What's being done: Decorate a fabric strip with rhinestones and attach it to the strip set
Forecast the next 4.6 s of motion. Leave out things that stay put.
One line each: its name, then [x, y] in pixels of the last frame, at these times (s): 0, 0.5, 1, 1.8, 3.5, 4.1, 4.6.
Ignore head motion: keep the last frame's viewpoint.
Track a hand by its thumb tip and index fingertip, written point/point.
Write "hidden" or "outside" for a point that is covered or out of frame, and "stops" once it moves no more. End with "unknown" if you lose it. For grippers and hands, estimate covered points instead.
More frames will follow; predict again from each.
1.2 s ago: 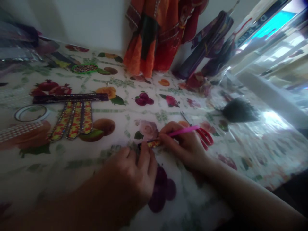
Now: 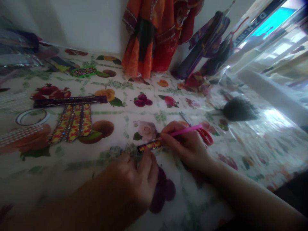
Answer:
pink rhinestone picker pen: [180, 132] [194, 118] [156, 118] [151, 118] [178, 130] [177, 136] [174, 138]
left hand: [149, 171]/[155, 155] [147, 172]/[151, 158] [148, 171]/[152, 158] [150, 172]/[151, 157] [149, 174]/[152, 157] [147, 171]/[153, 155] [142, 172]/[152, 157]
right hand: [162, 137]/[162, 140] [173, 121]/[173, 126] [143, 123]/[144, 125] [139, 123]/[141, 126] [160, 138]/[159, 138] [160, 141]/[159, 141] [158, 143]/[156, 142]

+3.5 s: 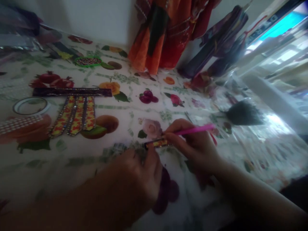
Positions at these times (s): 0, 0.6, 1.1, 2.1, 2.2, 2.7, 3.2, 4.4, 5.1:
pink rhinestone picker pen: [188, 131] [185, 136] [181, 138] [209, 156] [201, 155] [195, 152] [179, 144] [200, 153] [199, 150]
short yellow patterned fabric strip: [158, 143] [158, 144] [157, 144] [159, 143] [159, 143] [161, 143] [163, 142] [178, 163] [179, 167]
left hand: [153, 174]/[157, 156] [151, 170]/[158, 155] [147, 171]/[157, 156] [149, 173]/[156, 157] [149, 173]/[156, 156] [149, 170]/[157, 156] [162, 173]/[164, 155] [173, 160]/[164, 172] [168, 165]/[172, 165]
right hand: [167, 137]/[166, 137] [167, 140]/[165, 140] [164, 142]/[162, 141] [179, 144]/[170, 138] [178, 144]/[167, 138] [175, 143]/[170, 136] [168, 142]/[164, 137] [181, 169]/[180, 158] [179, 161]/[180, 149]

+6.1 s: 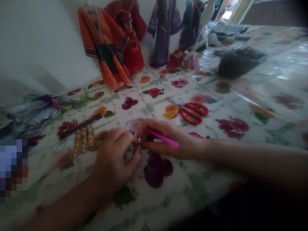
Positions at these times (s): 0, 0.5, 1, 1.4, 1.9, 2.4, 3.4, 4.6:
pink rhinestone picker pen: [161, 137] [160, 136] [160, 135] [159, 135] [160, 133] [160, 128] [159, 134] [158, 129]
short yellow patterned fabric strip: [143, 145] [142, 145] [144, 148] [146, 149] [147, 150] [149, 147] [144, 153] [145, 149]
left hand: [136, 145]/[137, 147] [136, 146]/[139, 149] [136, 147]/[138, 149] [136, 149]/[139, 150] [136, 151]/[143, 150] [134, 145]/[138, 142] [140, 147]/[138, 156] [134, 144]/[137, 153]

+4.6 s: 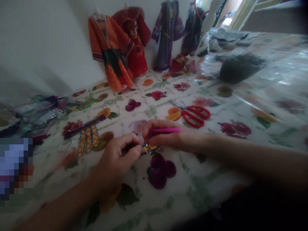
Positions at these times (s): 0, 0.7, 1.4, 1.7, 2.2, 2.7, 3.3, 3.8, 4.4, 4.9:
pink rhinestone picker pen: [163, 130] [166, 132] [166, 136] [165, 130] [166, 136] [165, 129] stops
short yellow patterned fabric strip: [149, 150] [149, 147] [147, 149] [149, 145] [149, 150] [149, 145] [150, 147] [152, 148] [151, 146] [151, 143]
left hand: [139, 144]/[141, 154] [141, 146]/[143, 145] [140, 146]/[143, 147] [139, 143]/[142, 145] [141, 147]/[141, 149] [138, 144]/[141, 145] [141, 145]/[143, 144] [143, 146]/[145, 142] [142, 144]/[147, 139] [139, 141]/[144, 135]
right hand: [149, 143]/[144, 136] [148, 145]/[146, 136] [149, 149]/[146, 141] [148, 144]/[147, 136] [149, 149]/[145, 142] [147, 144]/[147, 135] [148, 145]/[147, 135] [148, 144]/[147, 136] [148, 142]/[148, 134] [148, 141]/[148, 133]

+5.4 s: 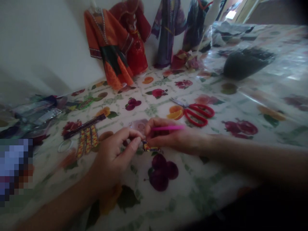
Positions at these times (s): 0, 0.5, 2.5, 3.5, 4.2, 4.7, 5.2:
pink rhinestone picker pen: [166, 128] [165, 127] [170, 140] [171, 135] [166, 151] [163, 152] [162, 152]
short yellow patterned fabric strip: [151, 147] [150, 144] [146, 149] [146, 146] [141, 148] stops
left hand: [137, 138]/[143, 140] [125, 124]/[128, 126] unknown
right hand: [148, 145]/[148, 135] [148, 140]/[149, 132] [156, 143]/[153, 139] [156, 134]/[151, 131] [159, 147]/[148, 146] [158, 148]/[147, 147] [159, 147]/[146, 147]

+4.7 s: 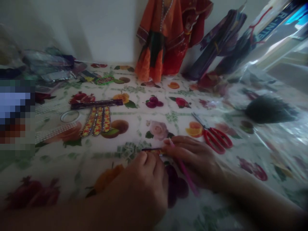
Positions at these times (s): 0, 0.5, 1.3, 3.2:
pink rhinestone picker pen: [183, 167] [182, 167] [184, 165] [170, 128]
left hand: [157, 178]/[159, 169] [156, 179]/[159, 168] [154, 180]/[156, 170] [161, 180]/[162, 175]
right hand: [176, 160]/[165, 154] [178, 159]/[164, 154] [180, 157]/[167, 150] [152, 128]/[145, 125]

